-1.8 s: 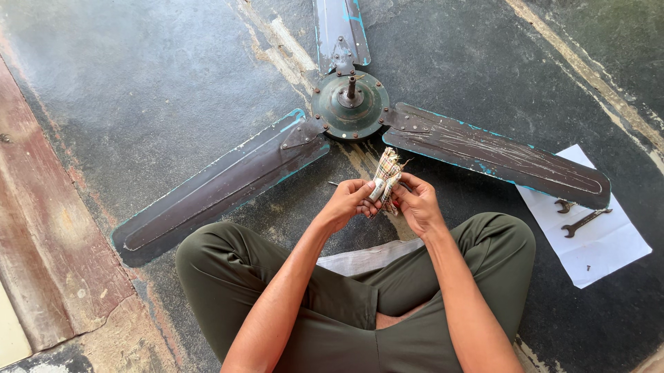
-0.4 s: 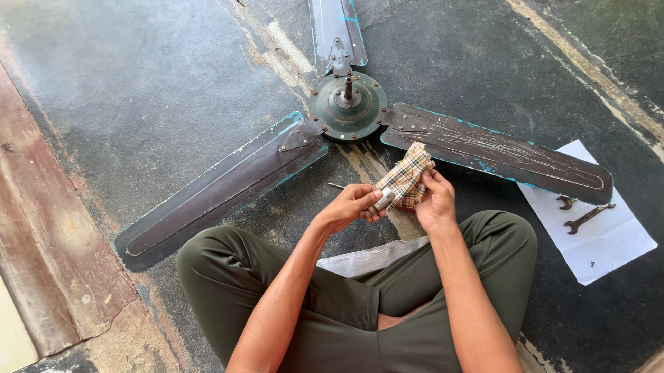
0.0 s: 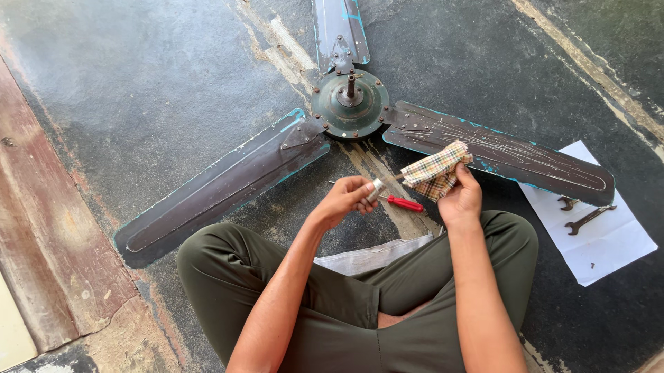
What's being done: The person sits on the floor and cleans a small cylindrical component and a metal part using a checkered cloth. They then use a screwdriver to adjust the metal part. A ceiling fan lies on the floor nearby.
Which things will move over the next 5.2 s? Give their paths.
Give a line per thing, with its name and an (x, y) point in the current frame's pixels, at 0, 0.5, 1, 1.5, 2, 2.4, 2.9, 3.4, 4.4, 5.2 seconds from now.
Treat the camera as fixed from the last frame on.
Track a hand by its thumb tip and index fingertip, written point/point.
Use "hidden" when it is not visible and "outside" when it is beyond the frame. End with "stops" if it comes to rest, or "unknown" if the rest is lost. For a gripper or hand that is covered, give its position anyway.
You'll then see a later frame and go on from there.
checkered cloth: (436, 170) (394, 178) (386, 179) (390, 182) (398, 179) (403, 179) (435, 169) (396, 194) (393, 207) (393, 207)
white cylindrical capacitor with wires: (375, 191) (368, 183) (369, 187) (374, 191) (378, 193) (376, 196) (364, 198) (363, 175) (427, 183) outside
left hand: (372, 185)/(376, 192) (372, 184)/(368, 179) (379, 195)/(365, 181) (381, 203)/(375, 181) (384, 206)/(374, 187) (384, 208)/(374, 191) (374, 208)/(367, 192) (364, 177)/(366, 165) (408, 193)/(408, 179) (605, 244)/(599, 242)
right hand: (460, 164)/(455, 158) (408, 177)/(405, 172) (388, 183)/(384, 176) (390, 182)/(390, 181) (404, 176)/(404, 174) (412, 173)/(413, 171) (455, 163)/(457, 160) (404, 181)/(402, 181) (413, 183)/(413, 173) (601, 253)/(613, 240)

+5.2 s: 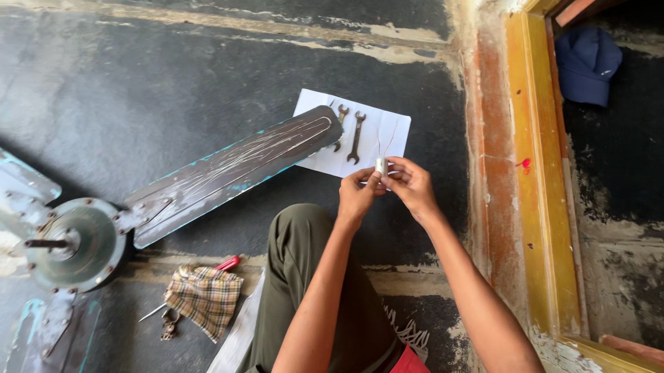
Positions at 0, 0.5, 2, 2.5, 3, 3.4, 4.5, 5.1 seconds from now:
checkered cloth: (204, 297) (204, 297) (204, 297) (204, 297) (225, 263) (218, 270) (218, 272) (203, 326)
white cylindrical capacitor with wires: (381, 167) (396, 127) (344, 200) stops
small metal clamp part: (169, 326) (169, 326) (169, 326) (169, 326) (207, 272) (199, 277) (172, 283) (198, 283)
left hand: (379, 172)/(380, 169) (370, 183)/(357, 170) (371, 176)/(360, 163) (253, 225)/(252, 210) (223, 276)/(197, 268) (210, 276)/(197, 268) (178, 286)/(184, 279) (199, 292)/(203, 281)
right hand: (383, 179)/(385, 159) (387, 146)/(395, 130) (377, 147)/(385, 124) (266, 210)/(260, 197) (230, 255)/(241, 246) (224, 252)/(218, 245) (235, 240)/(226, 234) (221, 280)/(212, 263)

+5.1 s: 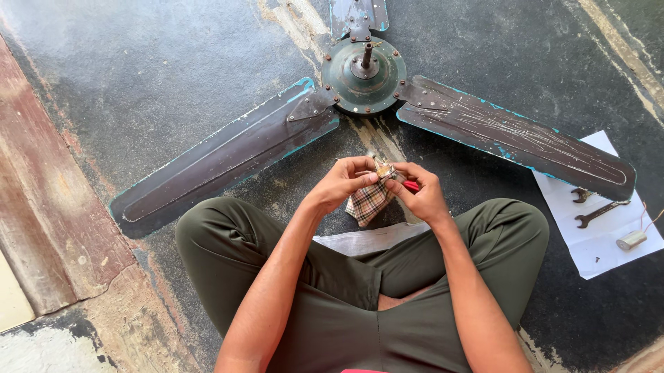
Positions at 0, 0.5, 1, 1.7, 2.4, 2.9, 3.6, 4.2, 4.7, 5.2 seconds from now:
checkered cloth: (367, 202) (399, 194) (382, 198) (385, 211) (380, 209) (387, 194) (388, 199) (389, 208) (391, 209) (397, 225)
small metal clamp part: (383, 171) (376, 160) (374, 161) (378, 164) (379, 162) (381, 160) (380, 156) (382, 163) stops
left hand: (377, 177)/(381, 173) (370, 166)/(375, 165) (370, 163)/(375, 164) (373, 169)/(373, 164) (373, 168)/(373, 164) (375, 167)/(376, 165) (374, 161)/(374, 161) (377, 168)/(373, 166) stops
right hand: (389, 184)/(391, 167) (413, 170)/(417, 173) (390, 181)/(386, 165) (386, 179)/(378, 173) (388, 179)/(379, 168) (399, 177)/(387, 155) (396, 173)/(396, 161) (391, 173)/(386, 166) (393, 172)/(385, 165) (397, 171)/(386, 171)

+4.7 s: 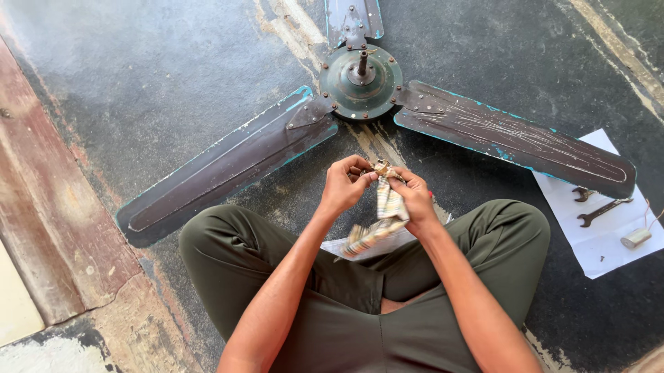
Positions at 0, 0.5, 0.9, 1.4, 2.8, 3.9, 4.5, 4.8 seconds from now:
checkered cloth: (386, 212) (393, 228) (390, 228) (399, 224) (390, 208) (385, 209) (393, 203) (389, 201)
left hand: (374, 176)/(371, 171) (375, 175)/(372, 167) (376, 176)/(373, 168) (375, 176)/(374, 168) (374, 176)/(368, 161) (372, 175)/(375, 168) (373, 172)/(376, 162) (374, 174)/(382, 162)
right hand: (390, 177)/(383, 171) (394, 176)/(383, 176) (392, 176)/(383, 175) (402, 177)/(391, 173) (393, 180)/(387, 171) (387, 190)/(378, 181) (403, 181)/(396, 167) (394, 181)/(395, 162)

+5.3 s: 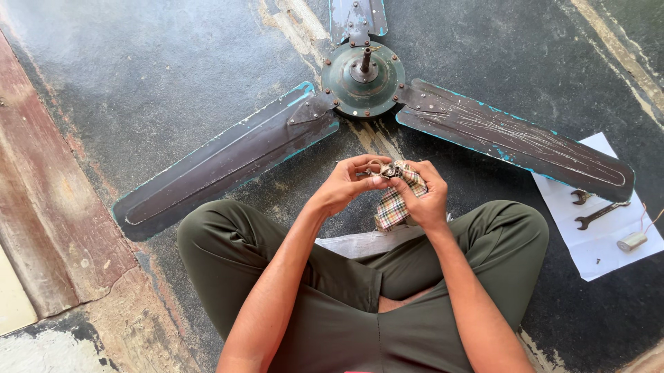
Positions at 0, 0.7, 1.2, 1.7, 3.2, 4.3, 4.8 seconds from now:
checkered cloth: (396, 200) (391, 206) (393, 205) (386, 199) (383, 206) (388, 196) (384, 190)
small metal clamp part: (388, 171) (381, 175) (381, 178) (375, 168) (350, 147) (369, 156) (374, 163)
left hand: (380, 181)/(387, 160) (376, 168)/(384, 165) (377, 171)/(386, 169) (378, 177)/(369, 162) (355, 154)/(344, 148) (362, 159)/(359, 154) (375, 171)/(369, 160)
right hand: (392, 181)/(398, 166) (396, 185)/(387, 178) (404, 186)/(390, 180) (398, 180)/(397, 168) (397, 189)/(382, 180) (392, 182)/(377, 162) (393, 182)/(384, 161)

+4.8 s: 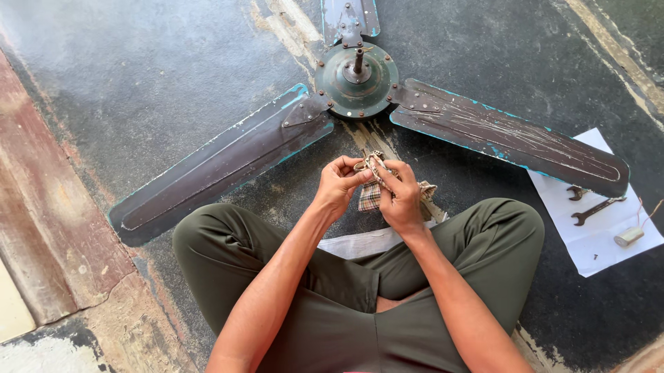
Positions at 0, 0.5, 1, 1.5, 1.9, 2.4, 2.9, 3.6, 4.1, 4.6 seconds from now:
left hand: (368, 173)/(362, 162) (368, 168)/(365, 161) (363, 165)/(362, 163) (362, 162)/(363, 162) (356, 159)/(366, 162) (355, 160)/(364, 164) (354, 162)/(363, 158) (365, 168)/(367, 167) (368, 168)/(370, 170) (370, 170)/(370, 174)
right hand: (386, 184)/(375, 163) (389, 182)/(381, 161) (398, 176)/(391, 154) (402, 181)/(389, 158) (400, 172)/(399, 158) (387, 177)/(383, 164) (400, 174)/(396, 166) (392, 174)/(391, 167) (388, 180)/(389, 170) (394, 182)/(385, 172)

